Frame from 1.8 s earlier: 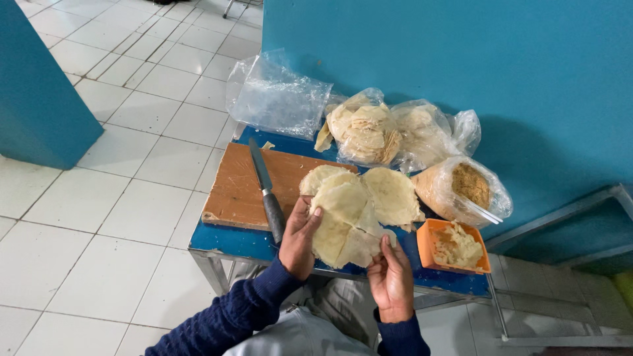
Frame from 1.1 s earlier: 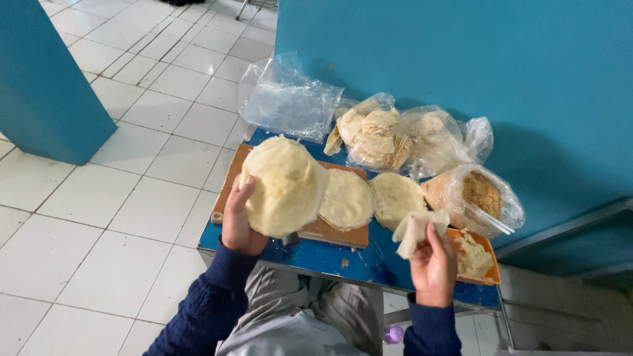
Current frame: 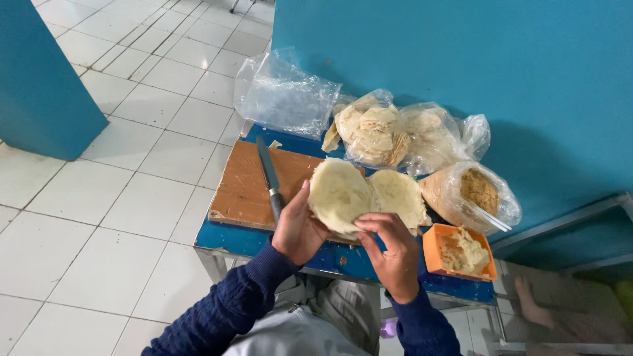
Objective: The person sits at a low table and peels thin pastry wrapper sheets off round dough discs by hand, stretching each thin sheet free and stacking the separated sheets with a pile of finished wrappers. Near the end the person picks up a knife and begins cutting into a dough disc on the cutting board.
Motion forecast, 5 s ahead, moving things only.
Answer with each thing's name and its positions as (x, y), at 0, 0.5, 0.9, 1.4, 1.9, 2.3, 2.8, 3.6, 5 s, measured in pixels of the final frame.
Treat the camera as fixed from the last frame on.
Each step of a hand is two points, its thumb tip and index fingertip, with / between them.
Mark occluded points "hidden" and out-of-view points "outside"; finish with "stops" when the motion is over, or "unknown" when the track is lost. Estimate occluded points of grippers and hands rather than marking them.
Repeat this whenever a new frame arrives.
stack of round pastry wrappers: (342, 196) (364, 228) (359, 233) (358, 238) (357, 239) (355, 242) (354, 236) (357, 233) (358, 246)
left hand: (305, 184)/(337, 177) (359, 240)/(370, 228) (362, 261)/(369, 236) (364, 264)/(359, 226) (354, 247)/(355, 232) (350, 245)/(351, 228) (348, 240)/(351, 227) (352, 251)/(349, 247) (343, 243)/(343, 227)
right hand: (357, 232)/(359, 222) (375, 248)/(368, 251) (368, 248)/(366, 245) (369, 248)/(363, 253) (365, 249)/(358, 251) (377, 240)/(371, 243) (362, 250)/(362, 244) (361, 253)/(365, 248) (377, 225)/(377, 226)

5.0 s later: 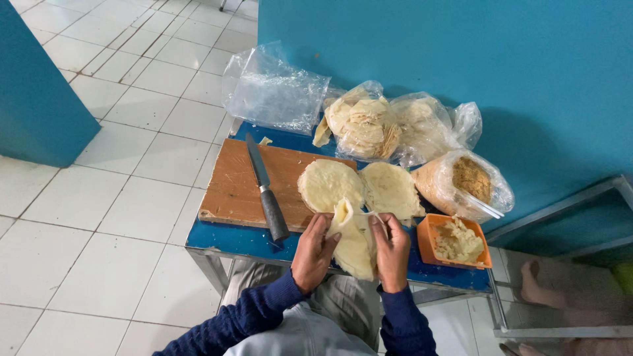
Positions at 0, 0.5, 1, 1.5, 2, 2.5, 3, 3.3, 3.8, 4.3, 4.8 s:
stack of round pastry wrappers: (353, 239) (346, 242) (349, 238) (335, 223) (310, 209) (239, 175) (275, 176) (326, 192) (350, 222) (343, 233) (341, 236)
thin pastry sheet: hidden hidden (375, 213) (372, 229) (364, 219) (352, 157) (337, 187) (334, 187) (329, 186) stops
left hand: (338, 237)/(338, 222) (336, 245)/(342, 224) (339, 230)/(338, 208) (313, 219)/(317, 198) (281, 203)/(288, 181) (205, 186)/(220, 162) (239, 179)/(263, 158) (295, 192)/(320, 174) (338, 227)/(354, 211) (354, 244)/(343, 213) (350, 245)/(341, 218)
right hand: (372, 217)/(372, 219) (357, 222)/(366, 218) (376, 213)/(381, 215) (392, 213)/(377, 203) (391, 221)/(383, 215) (352, 183)/(349, 172) (337, 201)/(334, 180) (327, 223)/(334, 206) (361, 233)/(364, 229) (374, 243)/(363, 238) (374, 245)/(369, 240)

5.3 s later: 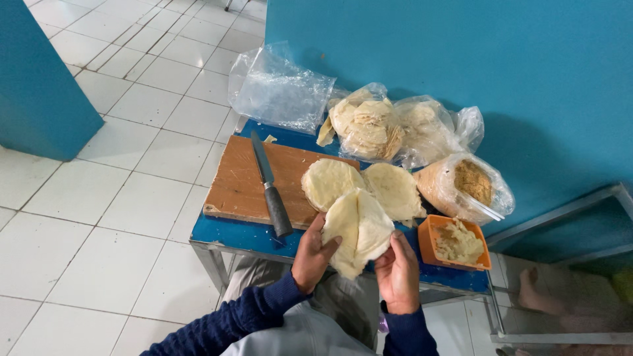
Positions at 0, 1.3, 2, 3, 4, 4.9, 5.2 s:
stack of round pastry wrappers: (345, 233) (380, 224) stops
thin pastry sheet: (374, 227) (394, 214) (377, 222) (368, 216) (370, 251) (377, 246) (381, 245)
left hand: (342, 241)/(341, 211) (378, 236)/(373, 230) (380, 244)/(368, 229) (370, 240)/(360, 239) (369, 257)/(353, 232) (352, 234)/(347, 237) (358, 236)/(346, 231)
right hand: (395, 236)/(387, 231) (427, 215)/(414, 203) (393, 235)/(386, 237) (380, 236)/(375, 237) (368, 251)/(373, 240) (378, 241)/(377, 237) (387, 243)/(384, 232)

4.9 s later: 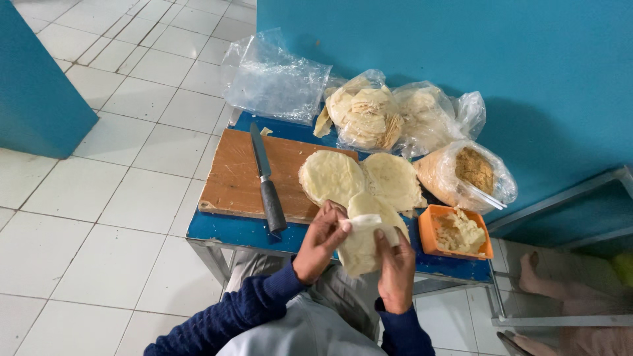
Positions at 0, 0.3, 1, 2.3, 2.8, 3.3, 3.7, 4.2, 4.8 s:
stack of round pastry wrappers: (381, 220) (381, 220) (381, 220) (381, 220) (381, 220) (381, 220) (381, 220) (373, 221) (381, 236)
thin pastry sheet: (378, 237) (381, 236) (379, 246) (335, 179) hidden hidden hidden hidden hidden
thin pastry sheet: hidden (356, 243) (333, 234) (252, 145) (333, 180) (341, 181) (334, 180) stops
left hand: (352, 226)/(347, 229) (358, 228)/(346, 223) (329, 210)/(339, 207) (259, 129)/(254, 131) (349, 161)/(350, 150) (344, 157)/(343, 151) (327, 157)/(324, 146) (341, 248)/(342, 241) (386, 246)/(374, 231)
right hand: (379, 232)/(377, 228) (388, 234)/(384, 222) (400, 242)/(387, 233) (335, 202)/(326, 186) (375, 181)/(354, 166) (362, 170)/(364, 165) (354, 166)/(360, 154) (356, 242)/(371, 219) (390, 253)/(386, 241)

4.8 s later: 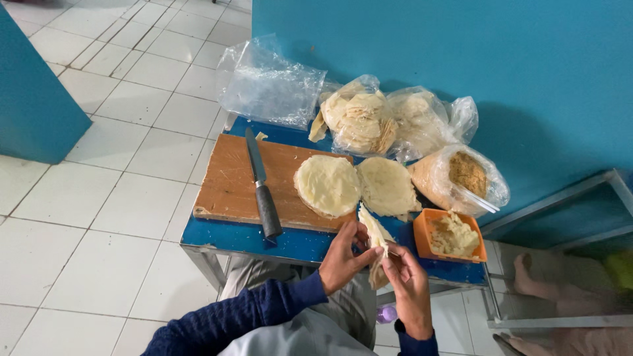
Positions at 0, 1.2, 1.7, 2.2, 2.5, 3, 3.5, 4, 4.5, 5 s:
stack of round pastry wrappers: (376, 241) (371, 242) (379, 244) (364, 245) (342, 246) (328, 234) (268, 201) (252, 172) (317, 195) (349, 218)
thin pastry sheet: hidden hidden hidden (386, 239) (372, 240) (379, 232) (407, 185) (332, 178) (318, 179) (318, 179)
left hand: (382, 250)/(370, 235) (363, 242)/(364, 235) (364, 246)/(366, 235) (360, 234)/(366, 221) (343, 229)/(354, 222) (317, 216)/(333, 205) (224, 186)/(247, 166) (217, 179)/(239, 160) (308, 179)/(338, 173) (351, 233)/(349, 201)
right hand: (386, 257)/(381, 245) (367, 265)/(374, 255) (381, 255)/(382, 251) (405, 241)/(397, 231) (378, 242)/(372, 226) (404, 235)/(393, 228) (433, 179)/(429, 172) (330, 205)/(320, 189) (338, 240)/(343, 214) (364, 224)/(358, 222)

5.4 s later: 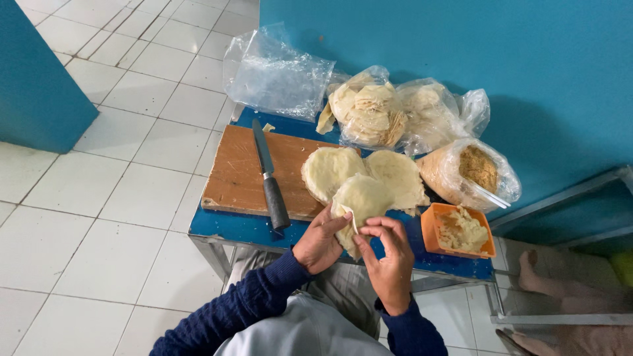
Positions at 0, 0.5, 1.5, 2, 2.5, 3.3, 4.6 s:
stack of round pastry wrappers: (360, 208) (358, 212) (358, 219) (354, 233) (353, 244) (347, 241) (248, 174)
thin pastry sheet: hidden hidden hidden hidden (383, 229) (376, 235) (339, 175)
left hand: (348, 214)/(356, 192) (351, 229)/(362, 204) (357, 242)/(364, 204) (354, 231)/(365, 214) (345, 236)/(358, 211) (352, 225)/(357, 211) (213, 166)/(238, 150)
right hand: (358, 237)/(365, 230) (363, 233)/(364, 227) (366, 239)/(371, 236) (378, 229)/(380, 223) (380, 220)/(379, 220) (382, 233)/(376, 217) (341, 190)/(333, 175)

